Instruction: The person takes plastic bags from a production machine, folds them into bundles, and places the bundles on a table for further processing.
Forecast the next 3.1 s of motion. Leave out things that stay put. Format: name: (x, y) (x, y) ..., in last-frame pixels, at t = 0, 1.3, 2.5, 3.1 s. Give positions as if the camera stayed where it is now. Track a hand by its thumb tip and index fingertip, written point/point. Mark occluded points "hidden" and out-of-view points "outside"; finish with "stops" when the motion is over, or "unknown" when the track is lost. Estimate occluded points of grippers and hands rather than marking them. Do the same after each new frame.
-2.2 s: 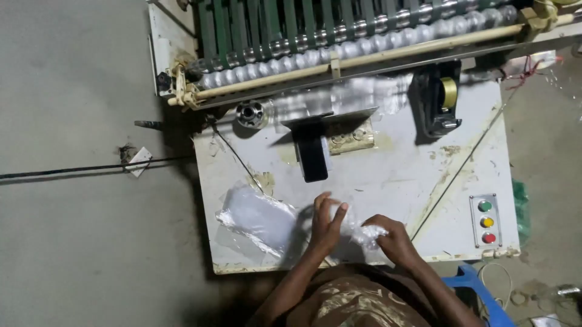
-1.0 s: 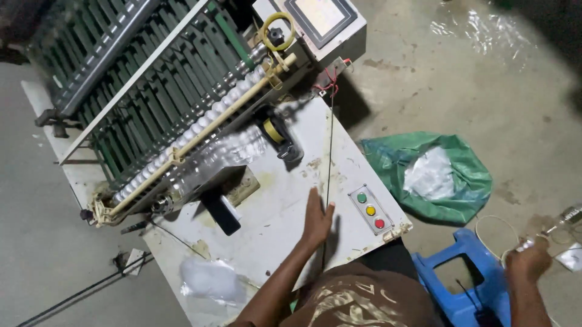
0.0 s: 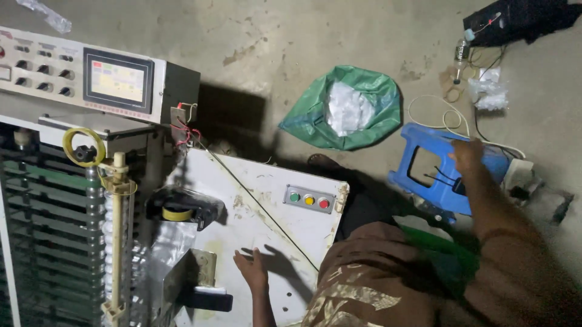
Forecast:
left hand: (255, 249)/(235, 251) (272, 253)/(243, 268) stops
right hand: (446, 150)/(451, 140) (128, 70)/(107, 70) (111, 53)/(80, 56) (166, 65)/(134, 70)

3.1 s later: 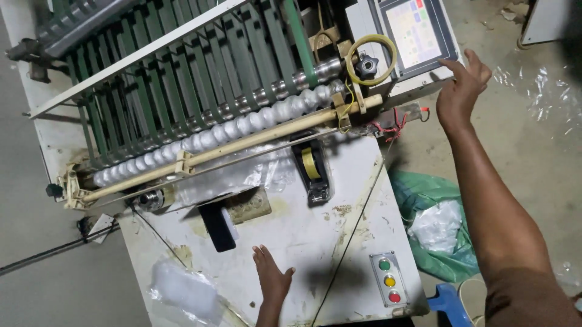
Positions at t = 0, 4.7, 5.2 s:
left hand: (294, 268)/(261, 247) (264, 319)/(265, 307) (233, 323)/(242, 307)

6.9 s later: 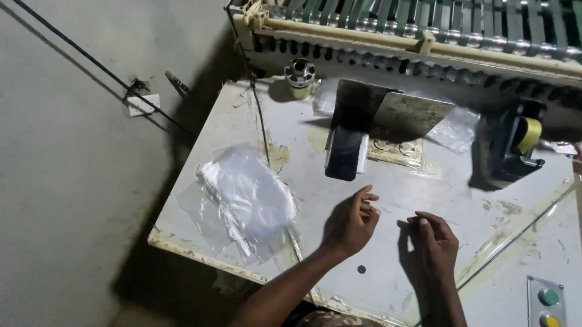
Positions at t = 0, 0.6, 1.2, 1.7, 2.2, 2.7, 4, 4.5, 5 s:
left hand: (376, 210)/(370, 187) (381, 220)/(384, 206) (390, 224)/(395, 212) (389, 227)/(393, 218) (391, 229)/(393, 223) (391, 230)/(395, 226) (372, 248)/(378, 240) (334, 254)/(331, 241) outside/(403, 323)
right hand: (421, 220)/(417, 215) (485, 207)/(508, 200) (457, 199)/(457, 191) (452, 200)/(451, 191) stops

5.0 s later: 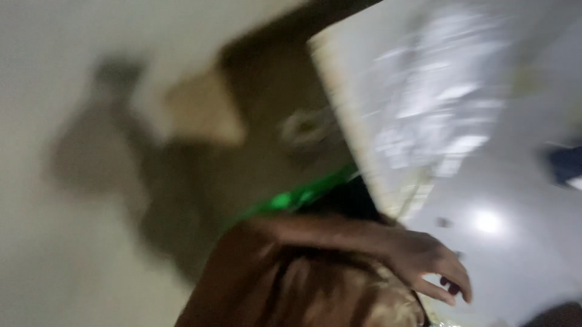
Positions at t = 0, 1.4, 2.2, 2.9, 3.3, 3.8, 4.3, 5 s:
left hand: (452, 297)/(468, 294) (556, 220)/(560, 220) (559, 217)/(562, 220) (546, 227)/(549, 228) (543, 226)/(548, 229) (552, 230)/(557, 230) (556, 225)/(563, 224) (563, 224)/(569, 224)

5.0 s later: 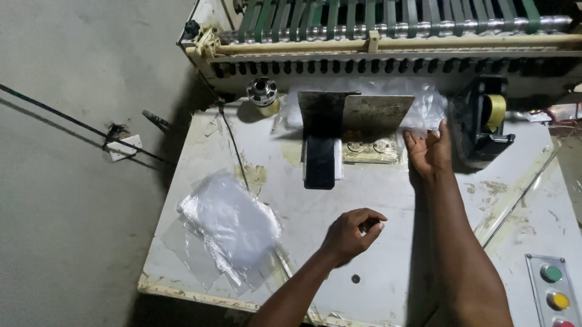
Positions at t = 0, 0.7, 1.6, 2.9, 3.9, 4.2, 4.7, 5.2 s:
stack of clear plastic bags: (424, 111) (424, 111) (424, 111) (424, 111) (422, 105) (429, 101) (462, 173) (349, 273)
left hand: (380, 225)/(384, 220) (381, 226)/(384, 221) (376, 219)/(379, 215) (382, 228)/(385, 223) (388, 230)/(391, 225) (392, 227)/(394, 225) (457, 167)/(453, 178) (356, 270)/(337, 268)
right hand: (443, 120)/(427, 126) (441, 121)/(425, 122) (442, 121)/(425, 119) (440, 119)/(422, 121) (414, 97)/(406, 101) (422, 89)/(409, 93) (460, 196)/(452, 199) (394, 249)/(370, 208)

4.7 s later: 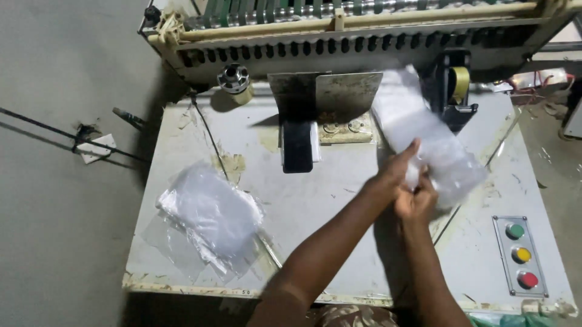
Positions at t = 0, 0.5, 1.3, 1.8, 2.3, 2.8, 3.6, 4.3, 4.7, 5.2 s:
stack of clear plastic bags: (429, 145) (329, 249) (280, 217) (270, 249) (279, 256) (275, 269) (324, 246) (394, 199) (419, 207) (367, 294)
loose stack of clear plastic bags: hidden (406, 185) (411, 204) (422, 203) stops
left hand: (423, 139)/(422, 151) (335, 245)/(317, 245) (263, 206)/(254, 236) (252, 250)/(255, 273) (263, 259)/(269, 271) (264, 277)/(257, 264) (303, 233)/(299, 235) (340, 207)/(330, 187) (306, 194)/(306, 183) (317, 279)/(333, 277)
right hand: (428, 167)/(421, 171) (370, 223)/(345, 185) (419, 177)/(421, 155) (285, 147)/(315, 138) (285, 146)/(315, 137) (284, 147)/(315, 139) (332, 247)/(338, 248) (391, 209)/(392, 206) (416, 218)/(421, 223) (391, 305)/(376, 276)

